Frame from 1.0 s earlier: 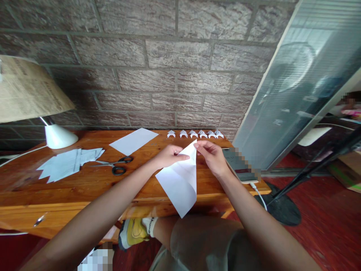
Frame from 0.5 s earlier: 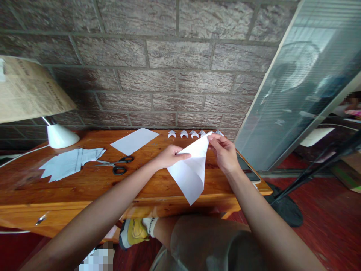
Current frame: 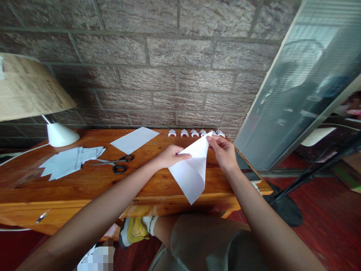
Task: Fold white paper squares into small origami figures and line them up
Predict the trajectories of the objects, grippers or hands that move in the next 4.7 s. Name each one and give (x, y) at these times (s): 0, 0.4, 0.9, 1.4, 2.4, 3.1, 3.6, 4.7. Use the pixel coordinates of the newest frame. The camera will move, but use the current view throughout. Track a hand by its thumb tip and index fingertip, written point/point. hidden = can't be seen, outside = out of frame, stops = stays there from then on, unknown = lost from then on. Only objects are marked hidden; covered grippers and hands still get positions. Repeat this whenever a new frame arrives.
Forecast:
white paper sheet with a diagonal fold: (191, 168) (191, 168) (191, 168) (193, 168) (192, 186) (190, 172) (189, 173) (187, 176)
left hand: (192, 157)/(185, 162) (193, 159)/(186, 161) (193, 157)/(186, 161) (194, 159)/(186, 161) (195, 152)/(194, 156) (183, 139)/(183, 139) (181, 136)/(181, 136) (184, 139)/(183, 140)
right hand: (208, 138)/(206, 139) (205, 141)/(203, 141) (206, 140)/(204, 140) (210, 137)/(209, 135) (192, 145)/(191, 141) (188, 157)/(186, 158) (186, 158)/(185, 158) (184, 159)/(183, 159)

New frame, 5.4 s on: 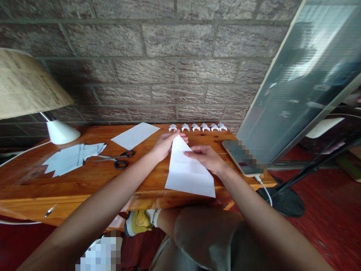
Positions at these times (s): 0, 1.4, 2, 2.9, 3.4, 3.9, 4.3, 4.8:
white paper sheet with a diagonal fold: (188, 172) (180, 163) (169, 145) (193, 166) (198, 157) (193, 165) (184, 184) (184, 181)
left hand: (182, 129)/(185, 135) (174, 122)/(178, 128) (149, 117)/(156, 120) (189, 146)/(190, 146) (188, 155)/(190, 152) (189, 154)/(195, 138) (184, 137)/(187, 135) (183, 135)/(183, 133)
right hand: (185, 154)/(184, 154) (191, 156)/(189, 159) (199, 162)/(195, 161) (196, 145)/(194, 146) (204, 137)/(203, 139) (199, 142)/(197, 145) (185, 156)/(184, 157) (185, 154)/(185, 156)

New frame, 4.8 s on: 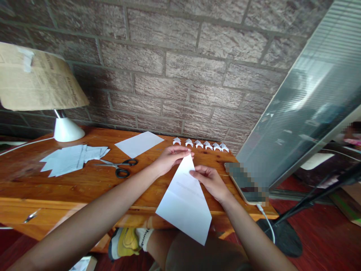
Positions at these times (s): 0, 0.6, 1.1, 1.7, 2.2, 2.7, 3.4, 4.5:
white paper sheet with a diagonal fold: (186, 201) (184, 202) (183, 204) (182, 204) (183, 204) (182, 203) (190, 206) (190, 193)
left hand: (190, 153)/(190, 150) (191, 153)/(190, 152) (190, 155)/(188, 153) (190, 153)/(189, 152) (190, 150)/(192, 151) (194, 159)/(194, 157) (195, 160)/(196, 162) (195, 148)/(192, 148)
right hand: (191, 172)/(190, 173) (190, 174)/(189, 176) (189, 175)/(187, 175) (189, 175)/(187, 175) (190, 174)/(188, 175) (190, 175)/(188, 175) (192, 168)/(188, 170) (189, 152)/(186, 156)

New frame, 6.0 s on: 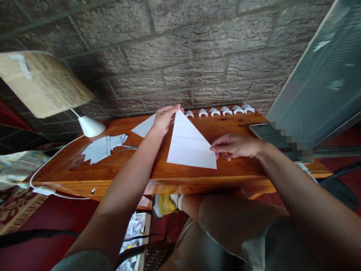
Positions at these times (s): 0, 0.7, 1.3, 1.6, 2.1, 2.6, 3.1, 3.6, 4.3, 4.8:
white paper sheet with a diagonal fold: (188, 145) (194, 144) (212, 122) (205, 125) (203, 143) (201, 153) (200, 160) (198, 163) (204, 170) (215, 155)
left hand: (183, 104)/(181, 109) (193, 118)/(192, 116) (209, 114)/(209, 114) (200, 108)/(201, 108) (198, 112)/(198, 111) (202, 115)/(202, 113) (207, 119)/(205, 118) (212, 121)/(210, 121) (219, 134)/(216, 136) (219, 144)/(213, 146)
right hand: (208, 149)/(215, 157) (214, 148)/(219, 155) (206, 129)/(204, 122) (216, 117)/(222, 103) (211, 131)/(209, 135) (208, 133)/(208, 139) (208, 132)/(207, 139) (212, 126)/(210, 131) (218, 120)/(215, 128) (237, 107)/(232, 116)

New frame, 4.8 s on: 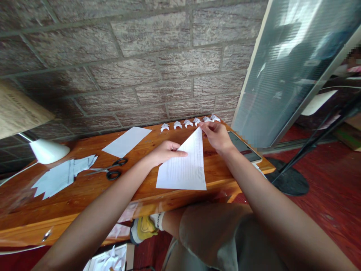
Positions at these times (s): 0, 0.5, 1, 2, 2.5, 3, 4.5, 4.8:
white paper sheet with a diagonal fold: (186, 166) (188, 162) (193, 158) (196, 148) (203, 145) (186, 164) (194, 141) (194, 133)
left hand: (189, 155)/(184, 158) (189, 154)/(184, 157) (187, 157)/(184, 158) (182, 144)/(182, 152) (183, 150)/(181, 159) (184, 146)/(186, 147) (176, 152)/(178, 148) (175, 137)/(176, 134)
right hand: (199, 121)/(198, 128) (203, 118)/(197, 128) (203, 122)/(204, 127) (201, 124)/(202, 125) (209, 121)/(208, 121) (186, 134)/(187, 135) (199, 129)/(200, 130) (202, 122)/(203, 123)

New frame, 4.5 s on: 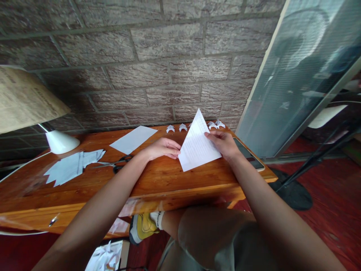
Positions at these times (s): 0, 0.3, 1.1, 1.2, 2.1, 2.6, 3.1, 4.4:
white paper sheet with a diagonal fold: (199, 145) (200, 136) (203, 134) (204, 128) (186, 149) (185, 144) (183, 144) (186, 182)
left hand: (181, 153)/(182, 149) (181, 139)/(181, 136) (182, 141)/(181, 137) (181, 137)/(183, 130) (176, 131)/(179, 132) (177, 135)/(179, 134) (175, 135)/(176, 133) (184, 138)/(185, 139)
right hand: (205, 133)/(206, 134) (209, 126)/(209, 128) (213, 124)/(214, 126) (208, 126)/(208, 127) (194, 139)/(194, 142) (197, 139)/(196, 142) (198, 143)/(196, 145) (182, 148)/(183, 154)

